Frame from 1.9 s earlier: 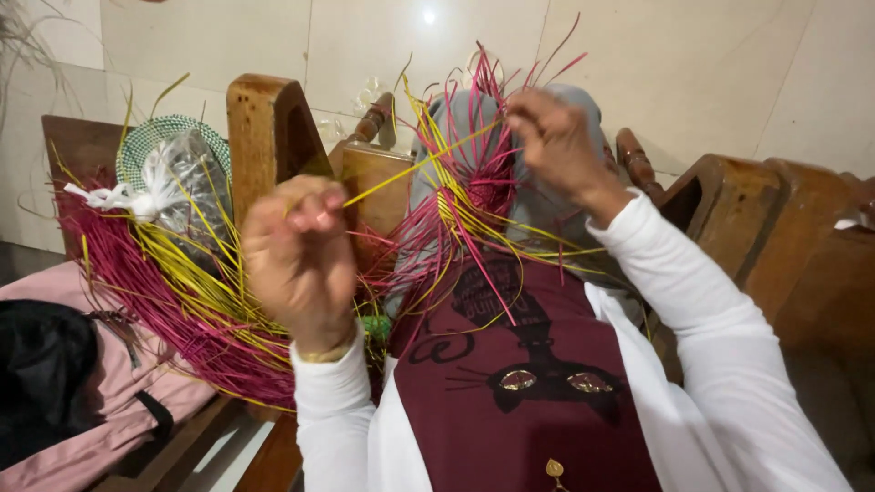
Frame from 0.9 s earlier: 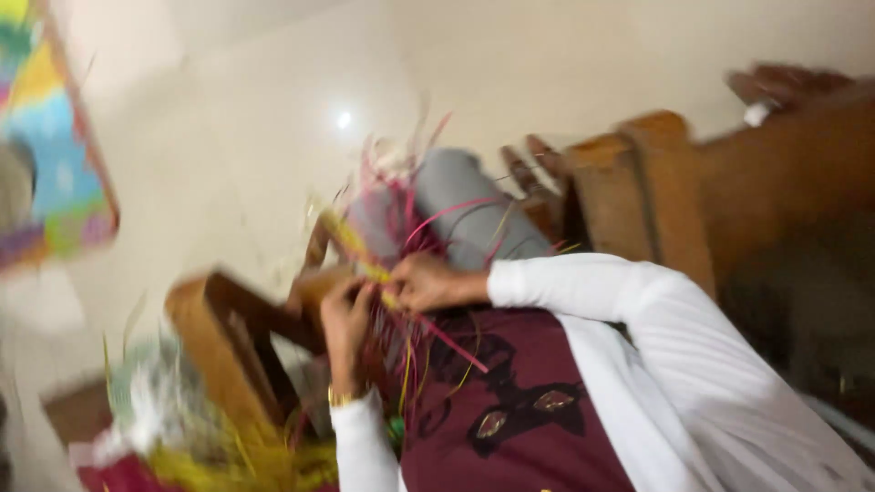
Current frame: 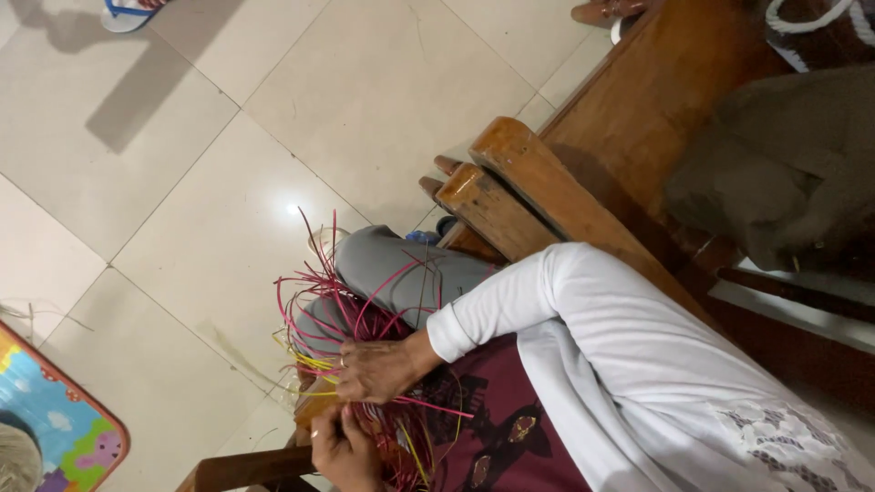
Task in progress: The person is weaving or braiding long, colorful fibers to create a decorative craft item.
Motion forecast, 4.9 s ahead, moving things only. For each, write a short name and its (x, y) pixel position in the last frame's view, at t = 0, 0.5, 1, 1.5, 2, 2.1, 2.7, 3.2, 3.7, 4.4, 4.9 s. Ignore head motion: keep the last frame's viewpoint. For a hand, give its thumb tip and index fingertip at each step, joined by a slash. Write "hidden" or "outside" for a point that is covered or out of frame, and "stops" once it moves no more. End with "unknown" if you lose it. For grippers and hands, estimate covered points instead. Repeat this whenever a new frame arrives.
pink and yellow woven fiber piece: (342, 380) (351, 383) (356, 382) (361, 380) (370, 361) (364, 354) (359, 365) (360, 373) (357, 382) (360, 373) (341, 388)
left hand: (343, 408)/(343, 405) (354, 403)/(352, 399) (358, 398)/(358, 396) (363, 384)/(372, 383) (379, 366)/(364, 362) (372, 354)/(361, 348) (356, 354)/(351, 344) (363, 355)/(366, 352) (361, 361)/(364, 355) (359, 351)/(369, 356) (357, 363)/(326, 381)
right hand: (349, 393)/(360, 391) (329, 394)/(339, 397) (388, 399)/(374, 404) (397, 389)/(337, 397) (384, 377)/(376, 371) (380, 361)/(379, 358) (367, 344)/(370, 349) (368, 357)/(349, 362) (357, 370)/(353, 376) (394, 388)/(388, 362) (359, 357)/(359, 353)

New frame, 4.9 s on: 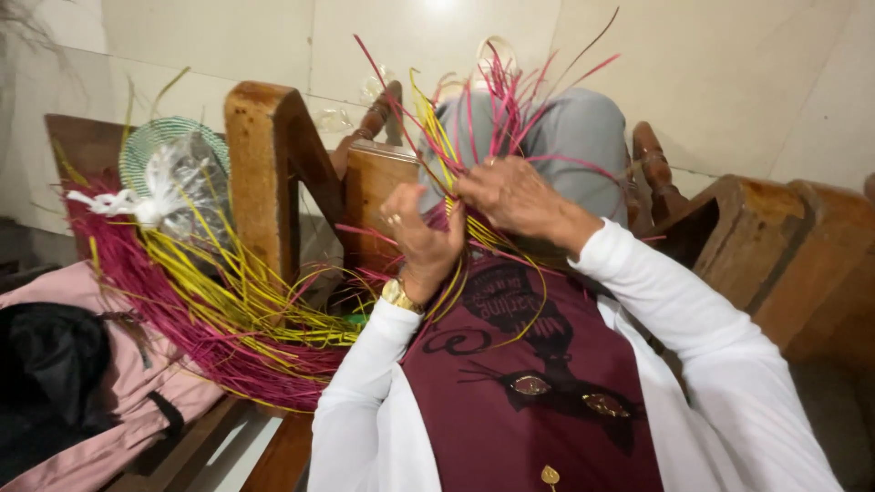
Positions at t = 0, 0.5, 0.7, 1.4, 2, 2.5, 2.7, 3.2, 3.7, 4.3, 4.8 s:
pink and yellow woven fiber piece: (457, 210) (459, 240) (455, 247) (416, 275) (416, 275) (416, 275) (416, 275) (450, 227) stops
single yellow fiber strand: hidden hidden (557, 160) (536, 219) (536, 219) (536, 219) (536, 219) (551, 186) (401, 220) (540, 228) (527, 324)
left hand: (461, 201)/(425, 184) (477, 234)/(470, 216) (472, 238)/(474, 228) (303, 214)/(306, 206) outside (471, 300)/(486, 285) (436, 209)/(432, 204) (442, 194)/(445, 188) (452, 195)/(456, 198) (452, 192)/(442, 185) (448, 191)/(454, 197)
right hand: (463, 198)/(465, 195) (483, 231)/(475, 227) (499, 229)/(483, 224) (517, 146)/(518, 147) (472, 176)/(465, 182) (477, 154)/(473, 161) (481, 144)/(480, 151) (465, 164)/(459, 173) (461, 204)/(450, 202) (459, 193)/(455, 191) (457, 207)/(450, 200)

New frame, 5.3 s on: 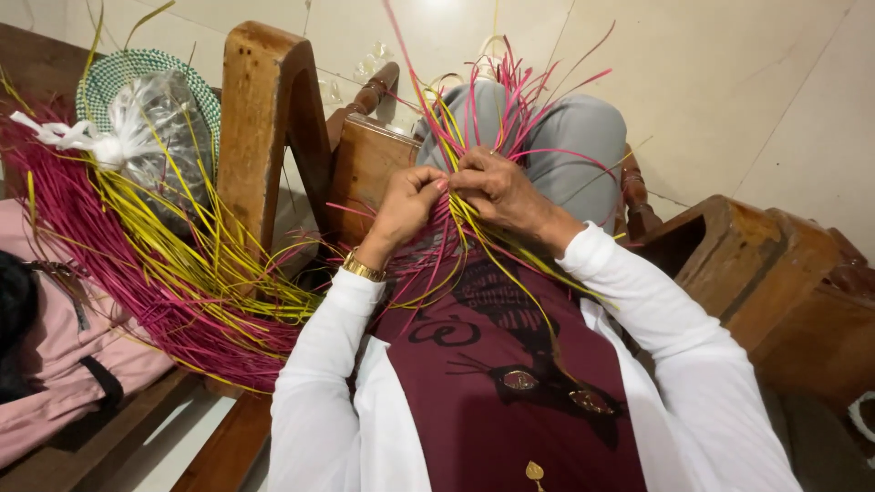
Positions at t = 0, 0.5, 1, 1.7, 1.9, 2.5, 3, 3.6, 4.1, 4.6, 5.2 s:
pink and yellow woven fiber piece: (458, 205) (456, 205) (461, 202) (488, 195) (488, 195) (488, 195) (488, 195) (488, 195) (488, 195) (488, 195) (461, 199)
single yellow fiber strand: (526, 294) hidden hidden hidden (505, 213) (561, 200) (513, 199) (533, 204) (552, 166) (470, 124) (458, 176)
left hand: (443, 181)/(454, 180) (443, 180)/(450, 183) (448, 181)/(446, 187) (460, 204)/(444, 163) (505, 226)/(524, 230) (526, 222)/(541, 211) (469, 204)/(477, 209) (487, 217)/(489, 226) (406, 179)/(421, 176) (327, 146)/(336, 130) (449, 182)/(444, 177)
right hand: (458, 187)/(448, 186) (460, 187)/(454, 183) (519, 110)/(518, 118) (614, 133)/(617, 114) (534, 199)/(506, 205) (509, 278)/(469, 163) (508, 156)/(485, 164) (526, 143)/(497, 159) (615, 62)/(598, 68) (602, 69)/(595, 72) (469, 191)/(472, 193)

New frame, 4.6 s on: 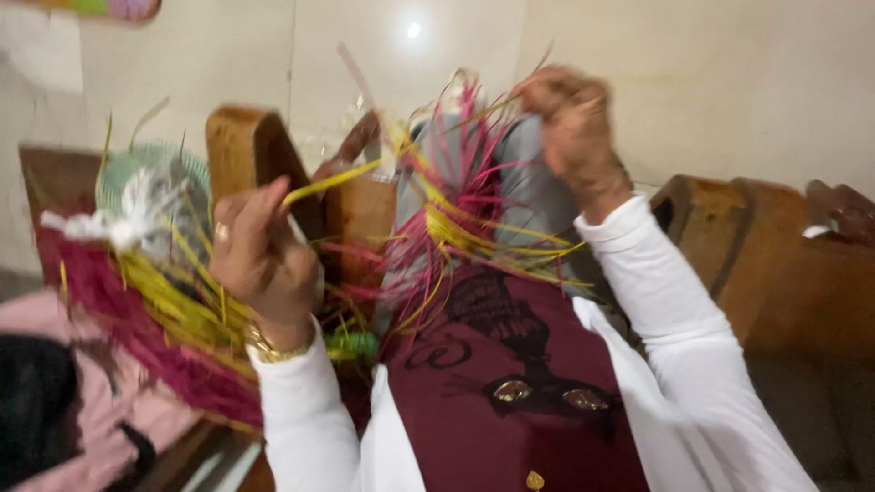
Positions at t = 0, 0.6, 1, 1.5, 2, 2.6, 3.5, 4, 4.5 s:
single yellow fiber strand: (383, 160) (429, 203) (432, 201) hidden hidden hidden hidden hidden hidden
left hand: (282, 198)/(288, 183) (424, 209)/(420, 205) (429, 204)/(427, 209) (429, 199)/(428, 209) (429, 200)/(425, 209) (420, 206)/(424, 213) (430, 192)/(428, 210) (419, 188)/(423, 179) (416, 199)/(417, 196)
right hand: (528, 86)/(523, 90) (443, 214)/(447, 216) (440, 199)/(435, 199) (446, 202)/(441, 192) (430, 231)/(438, 231) (427, 218)/(429, 218) (442, 207)/(437, 199) (448, 205)/(446, 200) (444, 207)/(446, 201)

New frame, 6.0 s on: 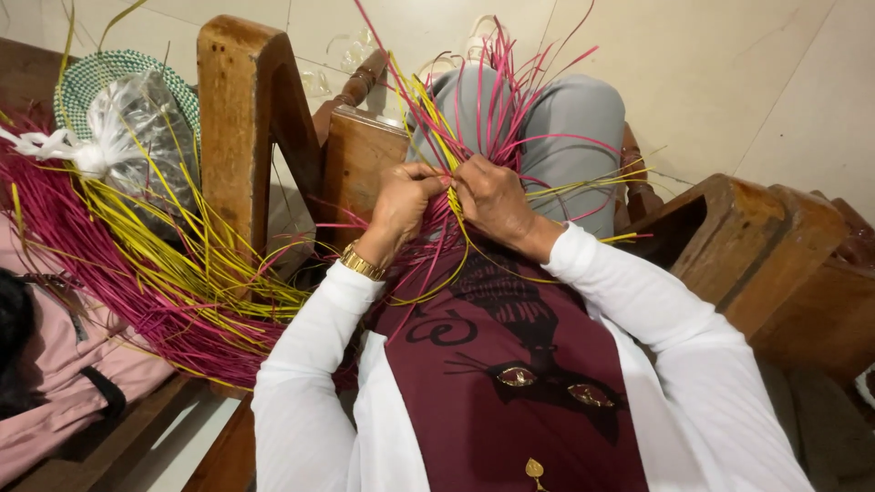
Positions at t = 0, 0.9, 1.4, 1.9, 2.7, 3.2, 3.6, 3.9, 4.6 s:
right hand: (455, 180)/(457, 181) (463, 185)/(462, 184) (451, 152)/(448, 160) (465, 191)/(463, 188) (452, 188)/(449, 178) (461, 191)/(442, 183) (458, 183)/(448, 178) (460, 187)/(449, 176) (449, 200)/(441, 204)

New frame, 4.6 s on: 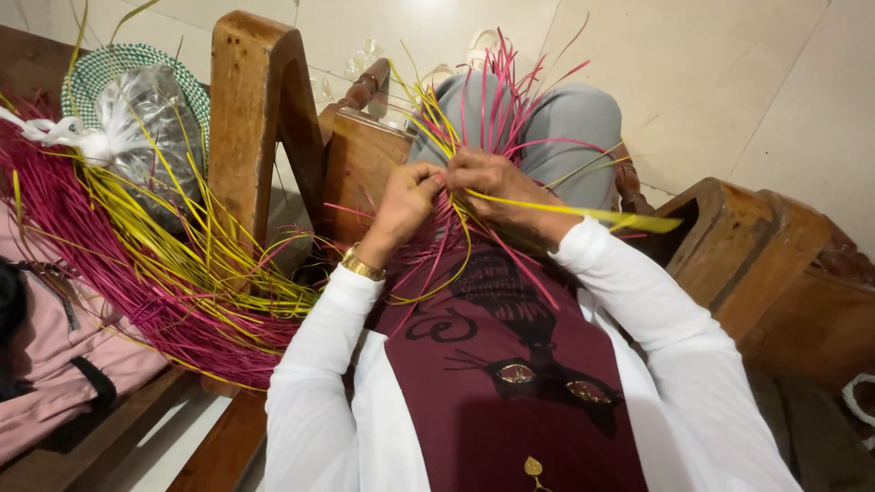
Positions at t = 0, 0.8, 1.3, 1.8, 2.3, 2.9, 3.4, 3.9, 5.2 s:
pink and yellow woven fiber piece: (453, 200) (453, 197) (460, 181) (462, 174) (451, 179) stops
left hand: (442, 177)/(449, 181) (448, 172)/(450, 176) (444, 173)/(442, 177) (451, 168)/(447, 171) (434, 120)/(437, 118) (409, 140)/(385, 120) (18, 301)/(7, 285) (138, 287)/(149, 268) (155, 270)/(164, 261)
right hand: (448, 186)/(441, 190) (450, 205)/(462, 203) (465, 199)/(464, 186) (457, 198)/(463, 169) (440, 203)/(445, 192) (434, 207)/(446, 184) (441, 206)/(465, 196) stops

